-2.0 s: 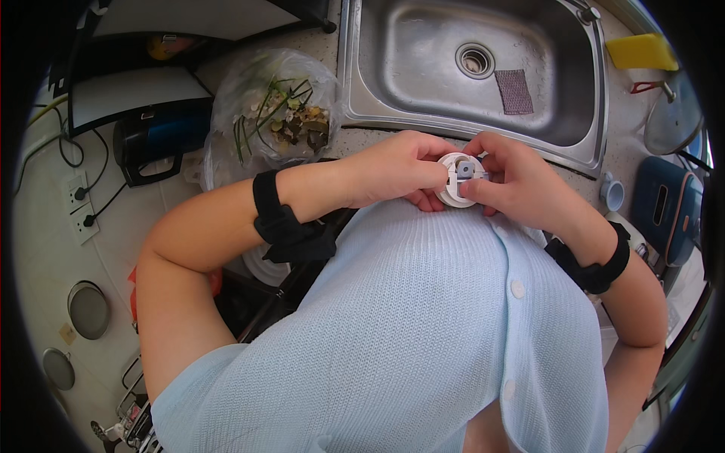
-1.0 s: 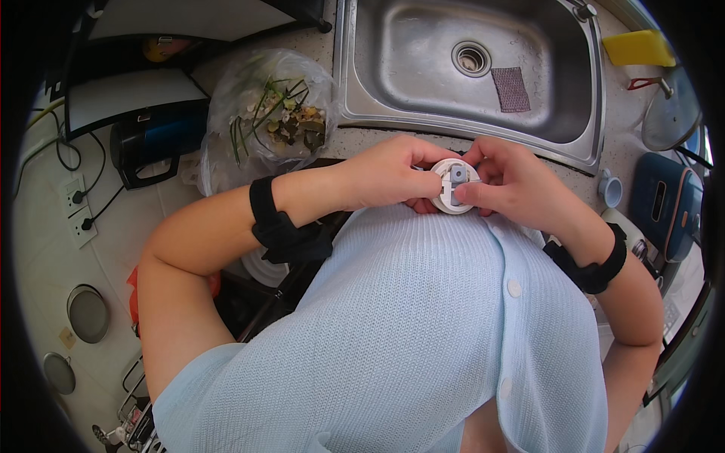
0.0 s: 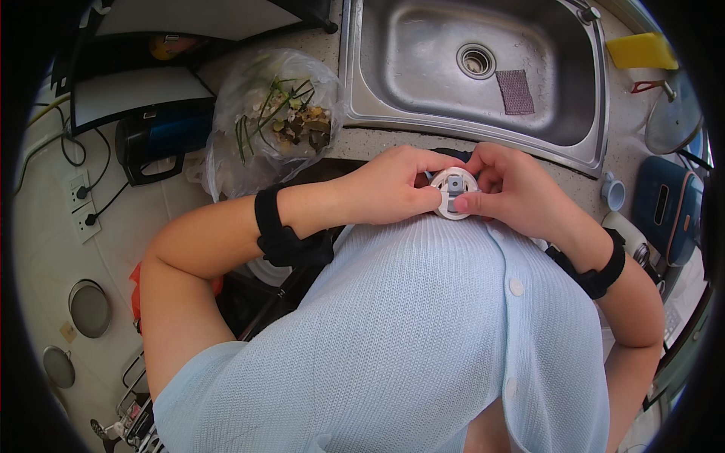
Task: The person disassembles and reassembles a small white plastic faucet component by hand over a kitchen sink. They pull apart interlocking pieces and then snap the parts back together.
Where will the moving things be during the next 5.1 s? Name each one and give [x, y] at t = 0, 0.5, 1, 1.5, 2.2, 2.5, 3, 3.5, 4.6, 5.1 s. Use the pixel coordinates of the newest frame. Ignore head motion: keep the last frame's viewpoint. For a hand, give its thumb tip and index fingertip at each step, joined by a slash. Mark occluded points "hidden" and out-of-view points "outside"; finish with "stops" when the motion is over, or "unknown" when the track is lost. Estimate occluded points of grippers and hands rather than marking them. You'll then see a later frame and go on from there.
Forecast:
small white plastic retaining clip: [447, 199] [447, 200] [450, 194] [455, 196] [451, 199] [457, 197] [462, 193] [459, 199] stops
left hand: [444, 198]/[471, 173] [435, 196]/[467, 174] [441, 195]/[467, 175] [448, 194]/[469, 176] [443, 196]/[461, 183] [421, 198]/[443, 198] [434, 194]/[454, 181] [432, 202]/[468, 194] [443, 204]/[464, 194] [449, 203]/[476, 191]
right hand: [460, 207]/[470, 187] [461, 205]/[470, 187] [463, 197]/[470, 183] [466, 197]/[473, 185] [461, 203]/[472, 187] [466, 196]/[475, 184] [470, 195]/[477, 182] [469, 201]/[477, 186] [468, 213]/[475, 194] [472, 208]/[478, 192]

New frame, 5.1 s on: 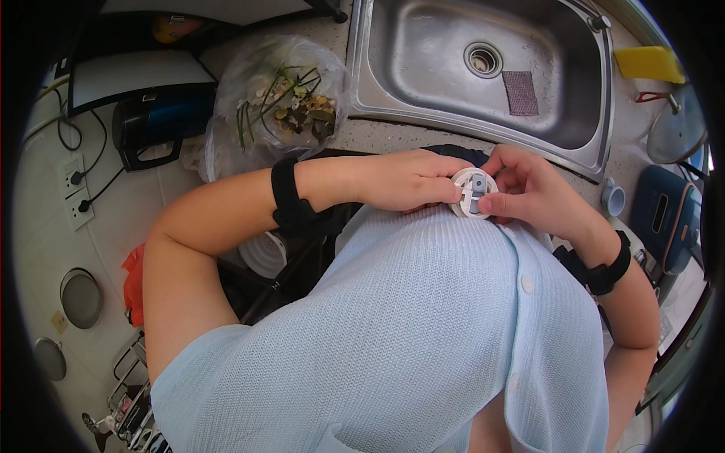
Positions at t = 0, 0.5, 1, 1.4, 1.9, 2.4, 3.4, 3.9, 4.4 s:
round white plastic housing with grey mechanism: [472, 194] [472, 192] [487, 152] [529, 67] [544, 53] [552, 54] [525, 54] stops
small white plastic retaining clip: [467, 199] [467, 197] [488, 157] [541, 74] [573, 73] [644, 48] [576, 91] [582, 72] [591, 78]
left hand: [458, 199]/[484, 188] [463, 201]/[477, 190] [477, 148]/[485, 149] [511, 33]/[540, 58] [535, 26]/[544, 40] [533, 13]/[553, 44] [504, 19]/[526, 38] [526, 61]/[532, 46] [526, 44]/[534, 48]
right hand: [481, 205]/[487, 189] [479, 200]/[485, 187] [495, 163]/[493, 147] [541, 105]/[554, 53] [561, 89]/[584, 67] [645, 44]/[615, 33] [566, 60]/[549, 53] [543, 56]/[539, 47] [547, 60]/[544, 52]

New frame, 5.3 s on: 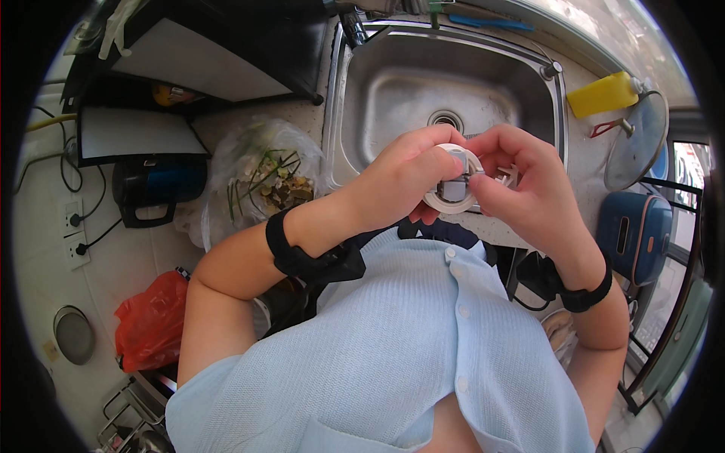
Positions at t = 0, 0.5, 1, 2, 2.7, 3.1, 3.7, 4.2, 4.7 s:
round white plastic housing with grey mechanism: [452, 179] [445, 181] [445, 179] [458, 183] [459, 192] [458, 195] [460, 196] [449, 167] [442, 135]
small white plastic retaining clip: [507, 177] [507, 174] [508, 173] [496, 159] [496, 171] [494, 173] [497, 172] [488, 177] [507, 124]
left hand: [459, 160]/[467, 168] [450, 161]/[467, 168] [450, 160]/[466, 168] [456, 147]/[464, 139] [439, 177]/[437, 168] [436, 175]/[441, 168] [446, 165]/[446, 163] [445, 119]/[478, 144] [422, 99]/[464, 124]
right hand: [474, 182]/[468, 164] [476, 183]/[462, 168] [471, 180]/[464, 166] [467, 165]/[457, 164] [466, 178]/[465, 175] [466, 184]/[455, 169] [471, 182]/[458, 172] [475, 151]/[456, 146] [516, 124]/[513, 116]

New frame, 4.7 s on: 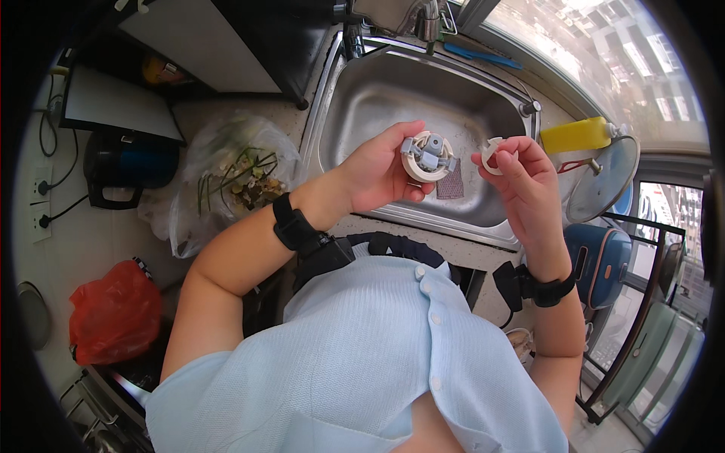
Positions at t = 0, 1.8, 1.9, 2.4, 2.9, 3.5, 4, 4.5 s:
round white plastic housing with grey mechanism: [427, 156] [442, 136] [442, 136] [443, 137] [438, 138] [431, 144] [436, 145] [437, 142]
small white plastic retaining clip: [492, 154] [459, 136] [459, 136] [460, 136] [456, 136] [448, 148] [453, 147] [454, 142]
left hand: [415, 120]/[449, 148] [442, 98]/[463, 128] [442, 98]/[463, 128] [442, 98]/[464, 126] [437, 97]/[463, 125] [429, 98]/[468, 129] stops
right hand: [501, 155]/[498, 147] [478, 140]/[466, 115] [478, 140]/[466, 115] [475, 137]/[464, 114] [471, 141]/[458, 118] [463, 148]/[457, 127] [466, 154]/[461, 130] [476, 150]/[465, 122]

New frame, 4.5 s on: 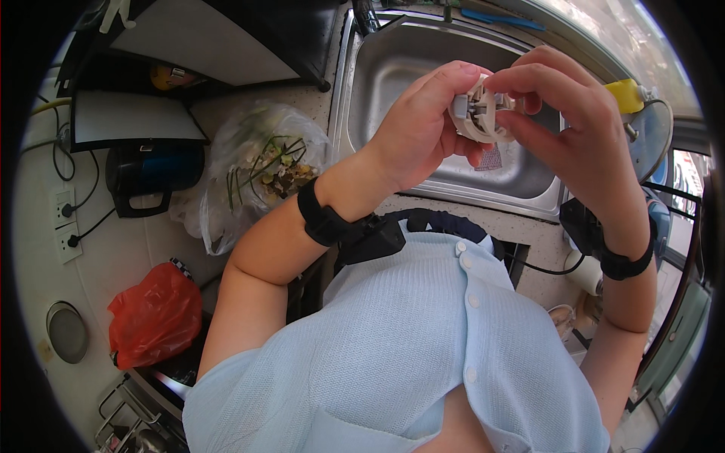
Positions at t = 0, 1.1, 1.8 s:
round white plastic housing with grey mechanism: [470, 112] [472, 117] [485, 128]
small white plastic retaining clip: [488, 111] [490, 117] [500, 135]
left hand: [457, 64]/[503, 90] [466, 68]/[504, 90] [482, 85]/[513, 98]
right hand: [513, 119]/[498, 88] [508, 123]/[496, 93] [518, 155]/[513, 121]

